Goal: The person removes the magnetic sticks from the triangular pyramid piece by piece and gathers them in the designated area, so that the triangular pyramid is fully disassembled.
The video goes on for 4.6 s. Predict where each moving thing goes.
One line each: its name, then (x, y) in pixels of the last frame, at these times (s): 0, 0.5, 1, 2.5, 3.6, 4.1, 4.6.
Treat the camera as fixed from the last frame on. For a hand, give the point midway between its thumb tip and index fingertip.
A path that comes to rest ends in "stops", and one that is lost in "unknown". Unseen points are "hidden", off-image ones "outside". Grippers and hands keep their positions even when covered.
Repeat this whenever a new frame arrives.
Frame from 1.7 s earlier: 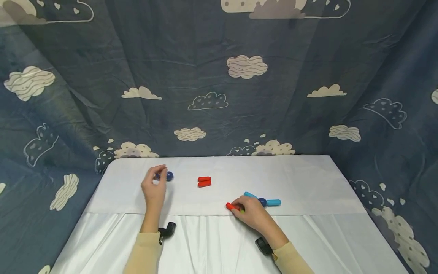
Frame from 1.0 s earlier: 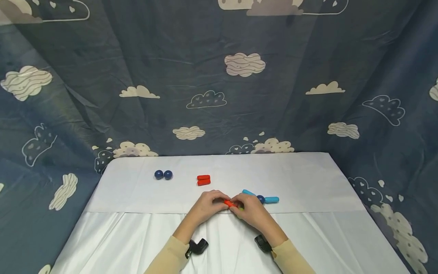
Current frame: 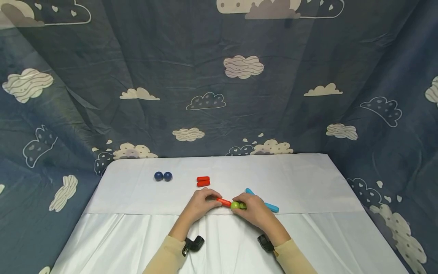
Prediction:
red magnetic stick: (224, 202) (225, 203) (224, 201) (203, 187) stops
left hand: (229, 199) (228, 201) (228, 200) (206, 186) (236, 202) stops
right hand: (239, 204) (241, 203) (243, 201) (242, 202) (238, 198) (235, 200) (246, 194)

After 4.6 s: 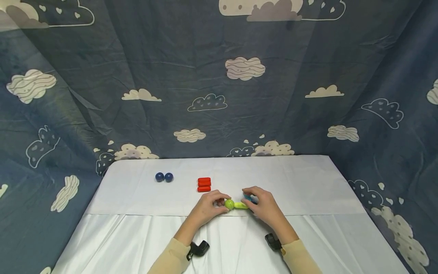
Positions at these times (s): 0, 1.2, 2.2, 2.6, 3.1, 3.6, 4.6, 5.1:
green magnetic ball: (229, 205) (230, 209) (231, 214) (231, 209) (231, 208) (231, 210) (152, 172) (145, 178)
left hand: (236, 203) (237, 207) (239, 212) (237, 208) (238, 207) (237, 209) (161, 172) (151, 177)
right hand: (248, 195) (248, 203) stops

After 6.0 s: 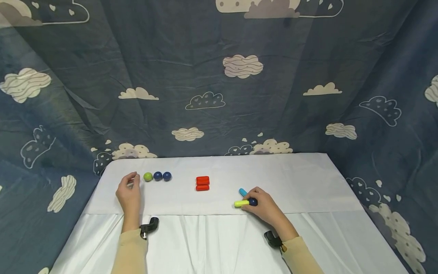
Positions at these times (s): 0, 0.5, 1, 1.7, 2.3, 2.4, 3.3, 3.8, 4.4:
yellow-green magnetic stick: (241, 203) (239, 205) (240, 206) (240, 214) (243, 212) (244, 212) (246, 215) stops
dark blue magnetic ball: (253, 202) (251, 202) (252, 201) (243, 201) stops
light blue magnetic stick: (243, 193) (240, 193) (241, 195) (232, 203) (233, 204) (233, 204) (229, 204) (229, 203) (220, 198)
light blue magnetic stick: hidden hidden (260, 203) (252, 200) (250, 195) (248, 190) (241, 191) stops
left hand: (145, 173) (189, 168) (228, 190) (235, 202) (235, 205) (236, 206) (234, 202) (234, 201) (225, 197)

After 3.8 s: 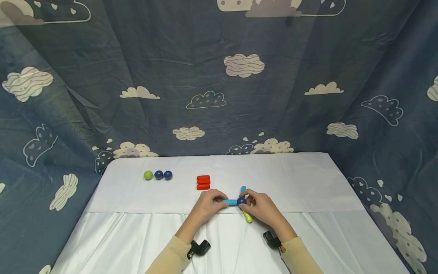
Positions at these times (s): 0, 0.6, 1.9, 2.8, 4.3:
yellow-green magnetic stick: (247, 215) (248, 215) (247, 215) (248, 203) (251, 202)
light blue magnetic stick: (230, 202) (221, 197) (203, 191) stops
light blue magnetic stick: (243, 191) (245, 189) (245, 190) (226, 199) (223, 200)
left hand: (235, 200) (226, 196) (207, 190) (232, 197) (227, 200)

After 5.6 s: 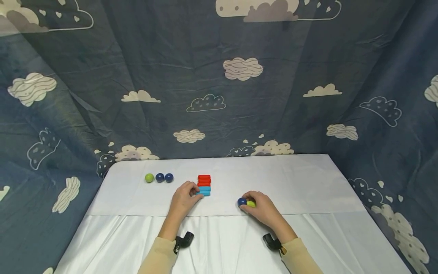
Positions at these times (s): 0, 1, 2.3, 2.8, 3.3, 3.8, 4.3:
yellow-green magnetic stick: (251, 204) (245, 206) (237, 200) (237, 200) (241, 197) stops
dark blue magnetic ball: (242, 202) (233, 205) (225, 200) (226, 201) (226, 201) (222, 195) (187, 180)
left hand: (208, 193) (234, 203) (233, 199) (233, 199) (233, 200) (229, 194) (194, 179)

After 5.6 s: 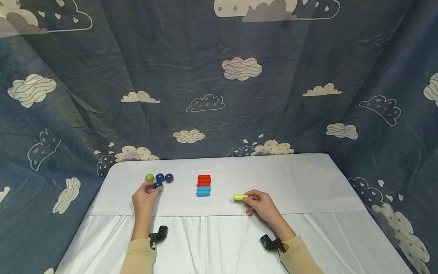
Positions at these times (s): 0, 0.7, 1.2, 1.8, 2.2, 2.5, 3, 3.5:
yellow-green magnetic stick: (240, 197) (240, 198) (240, 198) (237, 199) (228, 202) (227, 203) (216, 202) (204, 198)
left hand: (164, 185) (162, 182) (180, 177) (229, 198) (231, 202) (230, 202) (219, 202) (207, 197)
right hand: (250, 196) (249, 196) (249, 197) (245, 199) (238, 202) (237, 203) (226, 202) (215, 198)

